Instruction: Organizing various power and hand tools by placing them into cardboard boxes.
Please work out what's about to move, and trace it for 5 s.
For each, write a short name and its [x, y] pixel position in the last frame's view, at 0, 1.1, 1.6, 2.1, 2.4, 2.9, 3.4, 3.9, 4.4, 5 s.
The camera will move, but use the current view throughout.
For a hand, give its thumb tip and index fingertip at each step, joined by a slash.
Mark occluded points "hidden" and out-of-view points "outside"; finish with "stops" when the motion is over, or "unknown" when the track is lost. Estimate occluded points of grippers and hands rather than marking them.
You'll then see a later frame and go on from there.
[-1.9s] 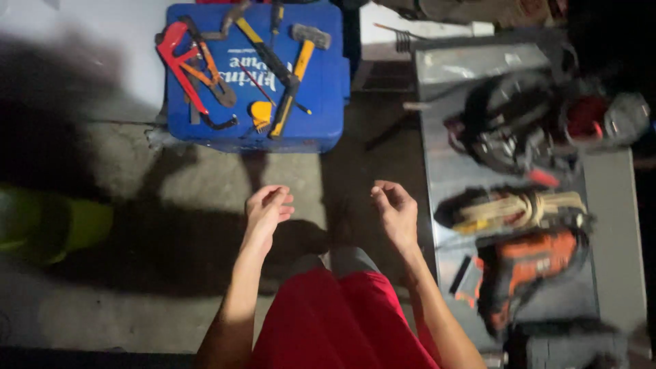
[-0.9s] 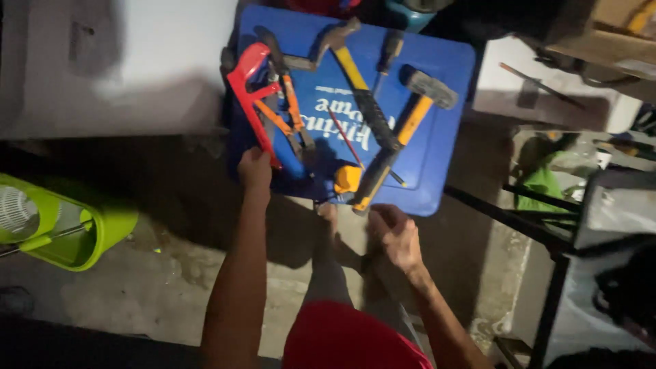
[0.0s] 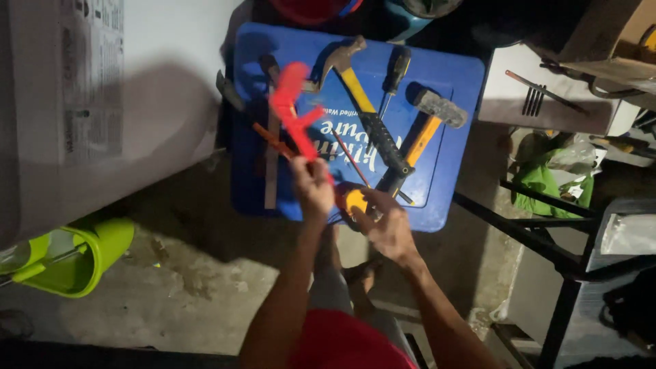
red hacksaw: [296, 125] [345, 115] [360, 97] stops
orange-handled bolt cutters: [273, 128] [310, 128] [353, 157] [381, 161] [398, 187] [528, 310] outside outside outside outside
blue-handled tin snips: hidden [285, 118] [285, 118] [280, 125] [287, 139] [489, 279] outside outside outside outside
steel L-shaped square: [273, 159] [273, 159] [279, 116] [308, 129] stops
left hand: [319, 160]/[312, 159] [321, 151]/[316, 144] [289, 151]/[268, 145] [275, 155]/[261, 150] [288, 152]/[277, 159] [437, 261]/[433, 253] outside outside outside outside
right hand: [358, 207]/[364, 191] [357, 180]/[368, 173] [346, 197]/[354, 186] [373, 206]/[376, 189] [388, 230]/[393, 221] [467, 320]/[477, 308] outside outside outside outside

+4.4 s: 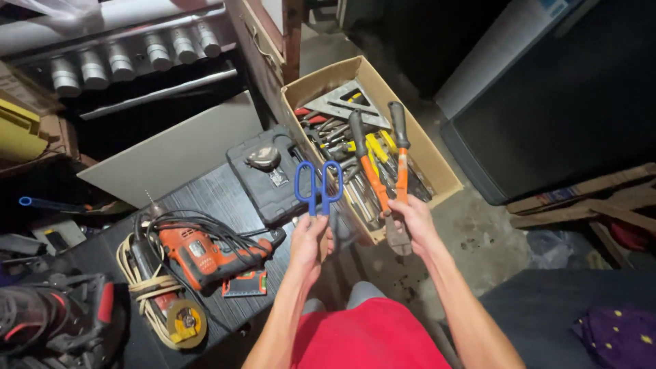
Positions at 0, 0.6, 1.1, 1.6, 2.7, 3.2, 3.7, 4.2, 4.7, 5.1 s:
orange-handled bolt cutters: [388, 179] [380, 170] [408, 126] stops
blue-handled tin snips: [319, 203] [345, 154] [423, 138] [438, 153] [446, 128] [448, 138] [261, 31] stops
left hand: [326, 217]/[328, 221] [348, 177]/[350, 182] [408, 169]/[413, 175] [414, 183]/[410, 183] [397, 172]/[397, 173] [390, 177]/[391, 178] [346, 188]/[347, 186] [290, 212]/[294, 210] [254, 204]/[260, 203] [221, 184]/[222, 184]
right hand: [394, 201]/[391, 200] [379, 196]/[377, 202] [415, 162]/[413, 167] [432, 176]/[431, 181] [425, 173]/[430, 162] [423, 177]/[425, 170] [381, 156]/[382, 156] [318, 177]/[320, 176] [293, 176]/[297, 175] [280, 161]/[286, 160]

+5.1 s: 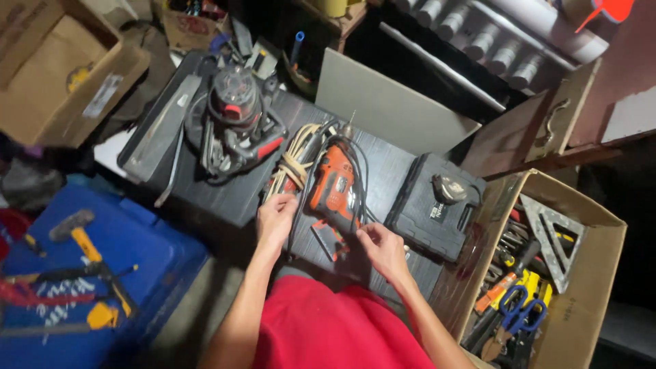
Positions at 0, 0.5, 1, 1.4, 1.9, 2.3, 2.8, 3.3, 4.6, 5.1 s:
angle grinder wrapped in beige cord: [293, 169] [296, 178] [302, 184] [325, 187] [376, 221] [401, 222] [406, 229] [395, 236] [362, 237] [362, 237]
left hand: [295, 201]/[295, 199] [306, 189]/[280, 159] [305, 194]/[291, 176] [326, 205]/[311, 170] [380, 239]/[380, 210] [397, 244]/[397, 209] [392, 249]/[388, 216] [391, 264]/[388, 253] [205, 250]/[207, 239] [48, 243]/[55, 238]
right hand: [362, 231]/[365, 230] [350, 219]/[353, 221] [346, 220]/[351, 220] [352, 217]/[356, 214] [392, 226]/[382, 212] [389, 228]/[400, 209] [393, 235]/[423, 209] [393, 244]/[411, 228] [249, 233]/[257, 225] [107, 231]/[117, 226]

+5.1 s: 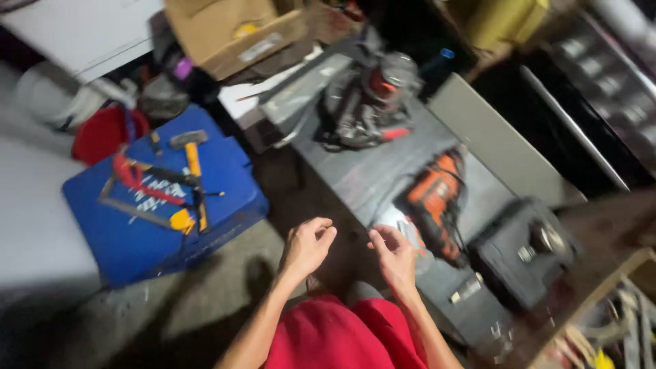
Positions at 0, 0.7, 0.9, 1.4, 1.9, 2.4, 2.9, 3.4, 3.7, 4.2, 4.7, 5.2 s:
cardboard box printed 'Keep Frozen': [236, 29] [236, 29] [236, 29] [236, 29] [236, 29] [200, 49] [135, 165] [151, 166] [123, 171] [124, 181] [169, 176] [159, 179]
yellow cutting disc: [246, 31] [246, 31] [246, 31] [246, 31] [246, 31] [246, 31] [187, 196] [164, 206] [169, 211] [150, 214] [61, 221] [87, 214]
left hand: [333, 228]/[329, 221] [246, 170]/[245, 171] [227, 154]/[228, 156] [190, 110]/[193, 114] [184, 113]/[189, 121] [164, 110]/[168, 117] [146, 164]/[128, 160] [97, 186]/[91, 187] [99, 193]/[95, 189] [99, 204]/[93, 199] [49, 213]/[39, 215] [90, 203]/[89, 207]
right hand: [373, 234]/[374, 229] [276, 143]/[276, 146] [259, 132]/[260, 134] [220, 94]/[218, 95] [213, 39]/[220, 57] [212, 79]/[209, 78] [184, 174]/[184, 174] [172, 187]/[180, 186] [141, 191]/[148, 194] [147, 203]/[153, 203] [179, 195]/[183, 201] [173, 197]/[178, 202]

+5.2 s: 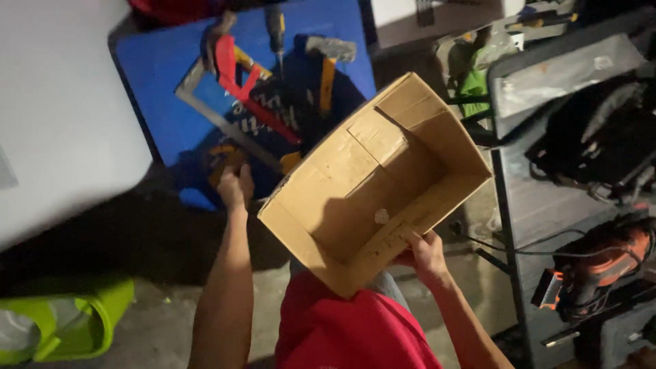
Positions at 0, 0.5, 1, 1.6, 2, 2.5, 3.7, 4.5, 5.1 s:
orange corded drill: [603, 266] [603, 266] [603, 266] [603, 266] outside outside [427, 226] [314, 138] [326, 134]
cardboard box printed 'Keep Frozen': [375, 184] [417, 206] outside outside outside outside [647, 294] stops
yellow cutting disc: [226, 164] [247, 169] [268, 174] stops
left hand: [246, 164]/[240, 164] [351, 225]/[345, 192] outside outside outside outside [479, 263]/[442, 234] [329, 135]/[292, 133] [334, 137]/[306, 133]
right hand: [406, 231]/[400, 230] [483, 271]/[471, 257] outside outside outside outside outside [412, 198]/[418, 179] [452, 236]/[455, 224]

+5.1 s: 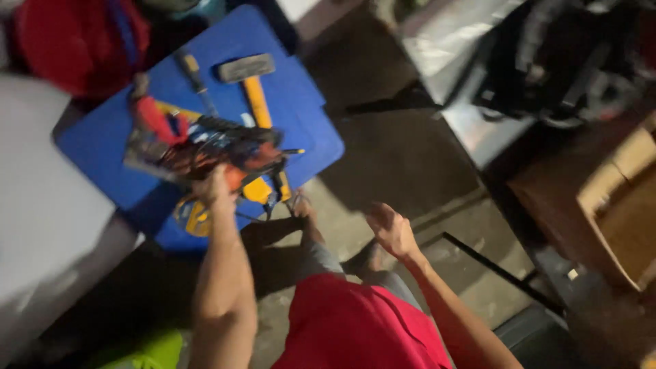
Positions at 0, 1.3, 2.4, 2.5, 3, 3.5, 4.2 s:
orange corded drill: [226, 159] [587, 215] [587, 215] [587, 215] [587, 215] [587, 215] hidden
cardboard box printed 'Keep Frozen': [600, 200] outside outside outside outside stops
black and red circular saw: [564, 62] [564, 62] [564, 62] [564, 62] [564, 62] [555, 8] [515, 47]
left hand: [226, 161]/[207, 165] outside outside outside outside [531, 23]/[516, 17] [519, 1]/[476, 17]
right hand: [370, 218]/[375, 204] [581, 242]/[593, 246] [653, 236]/outside outside outside [622, 108]/outside [580, 129]/[601, 99]

